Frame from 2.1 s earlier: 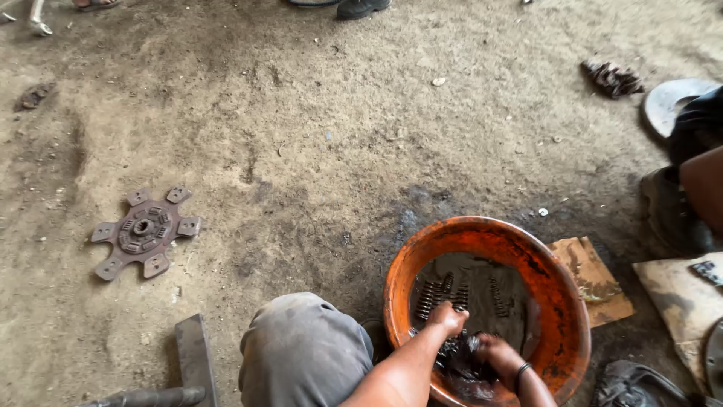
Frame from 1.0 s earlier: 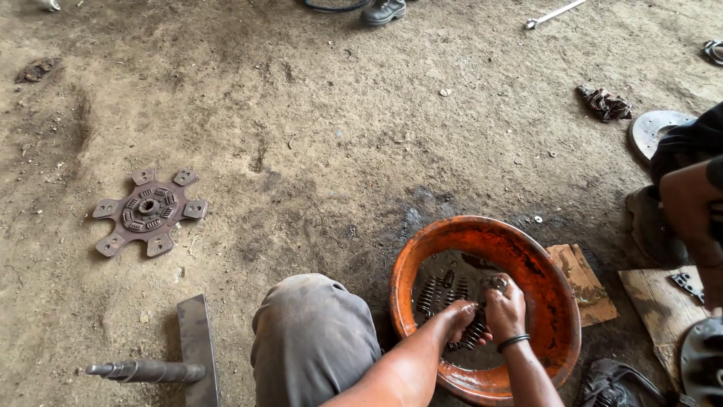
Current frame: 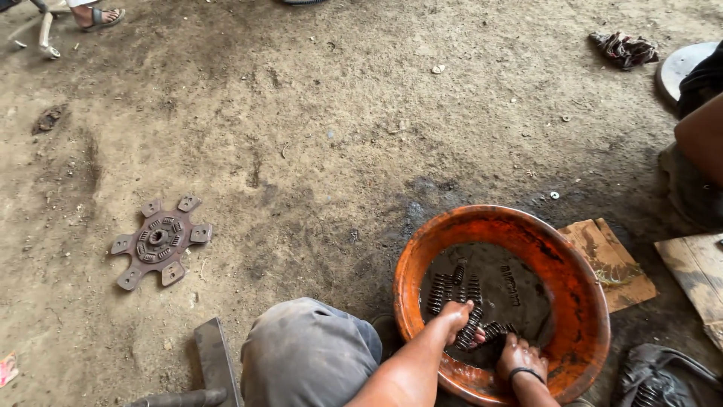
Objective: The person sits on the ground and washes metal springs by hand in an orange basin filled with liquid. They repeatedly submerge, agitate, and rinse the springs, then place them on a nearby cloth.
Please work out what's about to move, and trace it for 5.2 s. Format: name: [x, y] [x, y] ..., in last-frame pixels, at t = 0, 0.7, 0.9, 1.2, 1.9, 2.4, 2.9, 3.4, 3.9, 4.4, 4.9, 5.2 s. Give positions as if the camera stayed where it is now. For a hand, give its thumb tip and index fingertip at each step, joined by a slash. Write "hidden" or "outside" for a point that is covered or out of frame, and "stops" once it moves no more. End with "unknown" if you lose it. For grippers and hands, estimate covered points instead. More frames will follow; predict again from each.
dark metal coil spring: [469, 326] [470, 332] [466, 336] [465, 336] [481, 316] [483, 316] [486, 326] [490, 303] [484, 301] [495, 317] [507, 321] [477, 304]
dark wet rag: [490, 352] [483, 358] [491, 348] [474, 364] [499, 325] [494, 300] [502, 285] [508, 288] [500, 293] [510, 325] [515, 336] [504, 330]
left hand: [471, 300]/[475, 318] [477, 311]/[471, 321] [475, 309]/[476, 320] [483, 320]/[470, 320] [477, 312]/[473, 300] [480, 296]/[479, 302] [485, 317]/[481, 310] [497, 296]/[497, 298] [490, 290]/[492, 285] [500, 313]/[498, 305] [501, 305]/[505, 297] [472, 282]/[473, 284]
right hand: [506, 358]/[512, 338] [482, 361]/[483, 352] [500, 348]/[510, 337] [475, 365]/[482, 349] [503, 299]/[494, 307] [475, 302]/[489, 304] [494, 287]/[493, 281] [520, 259]/[507, 281] [497, 286]/[504, 291] [512, 294]/[501, 304] [517, 294]/[505, 299] [507, 306]/[502, 312]

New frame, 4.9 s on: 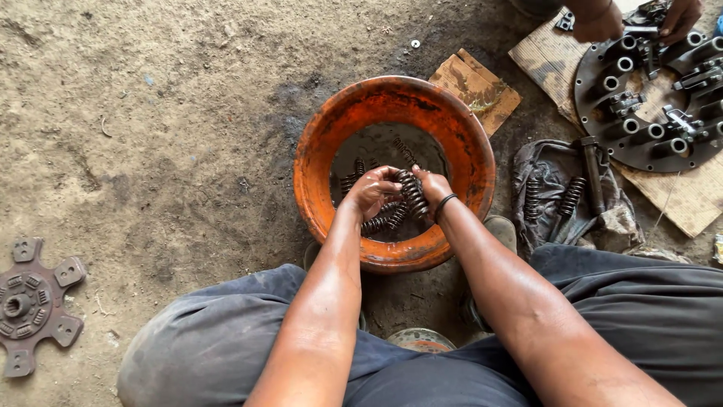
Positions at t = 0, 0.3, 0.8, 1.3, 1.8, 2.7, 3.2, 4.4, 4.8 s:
dark metal coil spring: [413, 194] [386, 193] [381, 186] [549, 182] [548, 208] stops
dark metal coil spring: hidden hidden hidden hidden [401, 203] [379, 218] [383, 229] [387, 230] [388, 223]
dark wet rag: [426, 203] [417, 203] [418, 207] [419, 211] [419, 211] [390, 241] hidden [407, 222] [400, 228]
left hand: [401, 185]/[403, 175] [373, 175]/[376, 176] [379, 171]/[376, 177] [411, 215]/[401, 207] [398, 214]/[389, 202] [376, 184]/[383, 199] [386, 205]/[383, 217] [394, 214]/[384, 216] [387, 207]/[379, 212]
right hand: [414, 166]/[407, 176] [412, 181]/[411, 187] [388, 198]/[394, 184] [561, 143]/[579, 155] [427, 174]/[429, 165] [399, 249]/[398, 242] [403, 229]/[407, 222] [394, 226]/[399, 223] [396, 225]/[401, 222]

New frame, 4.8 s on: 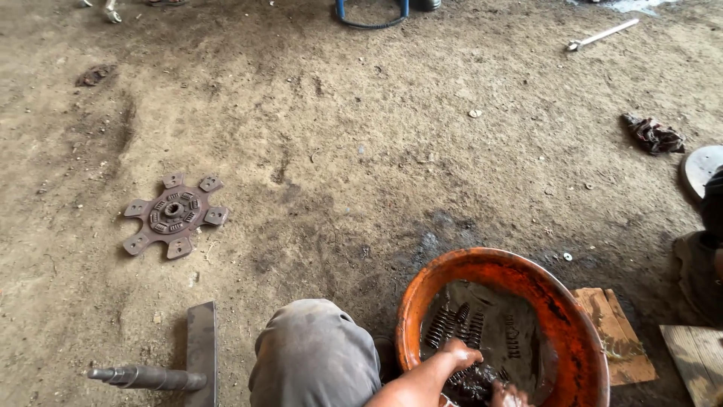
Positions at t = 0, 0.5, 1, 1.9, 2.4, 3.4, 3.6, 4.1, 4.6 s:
dark metal coil spring: [473, 374] [476, 365] [489, 359] [521, 379] [502, 357] [507, 370] [491, 356] [509, 352] [509, 348]
dark wet rag: [487, 389] [488, 384] [501, 346] [530, 365] hidden hidden hidden hidden [514, 371]
left hand: [485, 360]/[470, 357] [480, 340]/[464, 346] [496, 338]/[496, 352] [526, 341]/[518, 357] [505, 327]/[501, 348] [516, 343]/[500, 346] [498, 322]/[497, 337] [520, 336]/[496, 321] [518, 318]/[524, 332]
right hand: [482, 382]/[486, 384] [485, 357]/[480, 360] [509, 341]/[507, 353] [536, 345]/[524, 360] [521, 346]/[516, 356] [524, 356]/[515, 362] [507, 349]/[505, 355] [526, 345]/[512, 340] [533, 337]/[519, 335]

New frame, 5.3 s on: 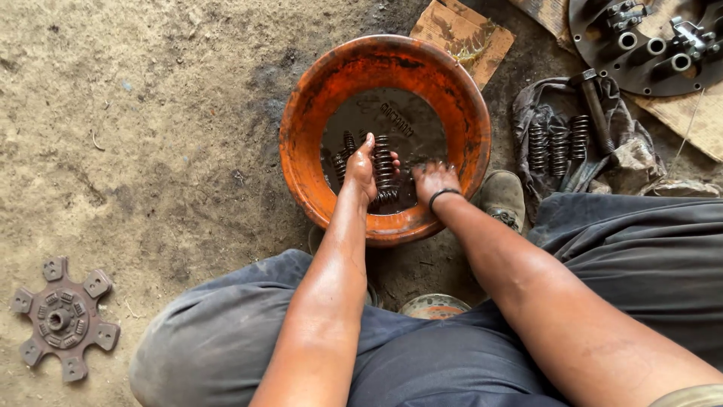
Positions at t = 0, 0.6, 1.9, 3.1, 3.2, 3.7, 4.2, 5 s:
dark metal coil spring: [383, 165] [374, 166] [405, 154] [390, 156] [377, 159] [423, 179] [400, 183] [367, 150]
dark wet rag: [421, 177] [422, 173] [407, 139] [386, 139] [376, 142] [428, 152] [415, 191] [418, 179]
left hand: [368, 134]/[386, 146] [363, 135]/[380, 149] [391, 133]/[401, 132] [377, 136]/[383, 156] [357, 137]/[368, 156] [414, 140]/[419, 160] [386, 163]/[382, 168] [346, 148]/[350, 151]
right hand: [420, 187]/[418, 176] [414, 200]/[410, 193] [408, 123]/[415, 132] [383, 140]/[387, 145] [372, 148]/[383, 148] [421, 146]/[420, 150] [410, 211]/[410, 187] [420, 186]/[422, 174]

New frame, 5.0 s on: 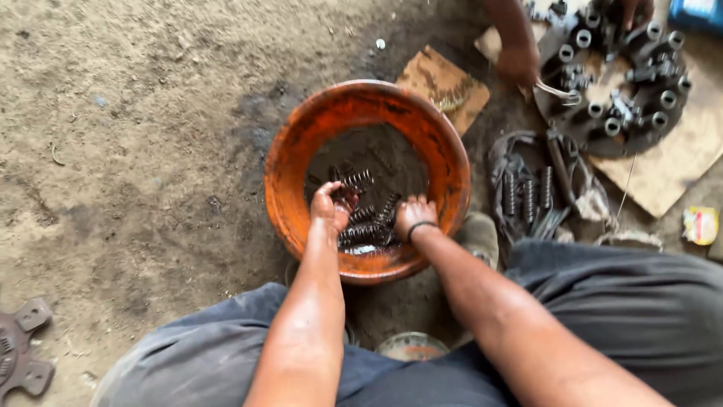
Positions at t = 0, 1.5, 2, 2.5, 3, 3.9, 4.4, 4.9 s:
dark metal coil spring: [354, 183] [346, 181] [343, 187] [324, 201] [337, 189] [341, 201] [349, 202] [357, 197]
dark wet rag: [401, 214] [371, 212] [368, 220] [378, 216] [384, 218] [404, 182] [380, 203] [356, 165]
left hand: [333, 180]/[337, 183] [322, 167]/[330, 169] [326, 166]/[333, 172] [310, 182]/[315, 186] [327, 171]/[330, 171] [336, 180]/[344, 188] [348, 176]/[352, 182] [323, 172]/[350, 166]
right hand: [402, 220]/[405, 208] [367, 215]/[365, 183] [368, 205]/[362, 197] [377, 212]/[378, 210] [384, 229]/[387, 222] [401, 207]/[400, 184] [372, 184]/[371, 182] [355, 153]/[369, 144]

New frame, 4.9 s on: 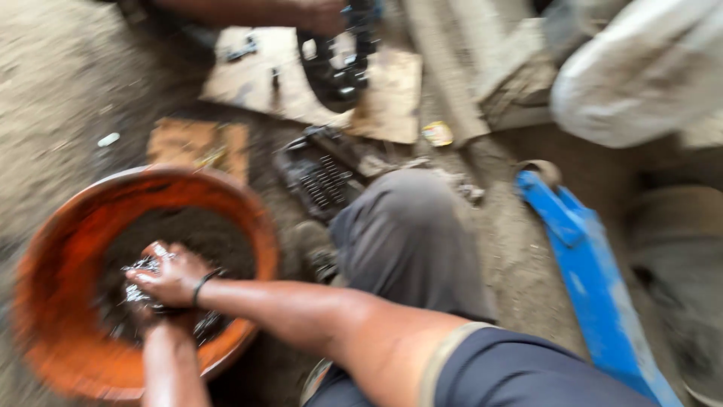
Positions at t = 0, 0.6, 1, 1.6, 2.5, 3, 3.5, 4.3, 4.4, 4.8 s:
dark metal coil spring: [191, 300] [192, 288] [193, 280] [157, 308] [187, 293] [229, 282] [204, 290] [203, 304] [197, 310] [192, 302]
dark wet rag: [147, 282] [179, 268] [197, 261] [148, 308] [195, 277] [215, 264] [218, 277] [223, 298] [224, 286] [243, 301]
left hand: [137, 303]/[163, 277] [152, 251]/[173, 246] [163, 269]/[180, 264] [126, 286]/[148, 285] [160, 275]/[183, 268] [190, 269]/[210, 254] [164, 272]/[187, 282] [182, 294]/[191, 289] [176, 296]/[185, 294] [169, 294]/[180, 297]
right hand: [132, 274]/[150, 252] [168, 247]/[173, 250] [190, 251]/[196, 250] [140, 317]/[153, 301] [169, 274]/[188, 262] [198, 255]/[198, 250] [169, 271]/[193, 267] [204, 287]/[211, 278] [220, 286]/[220, 272] [252, 304]/[251, 296]

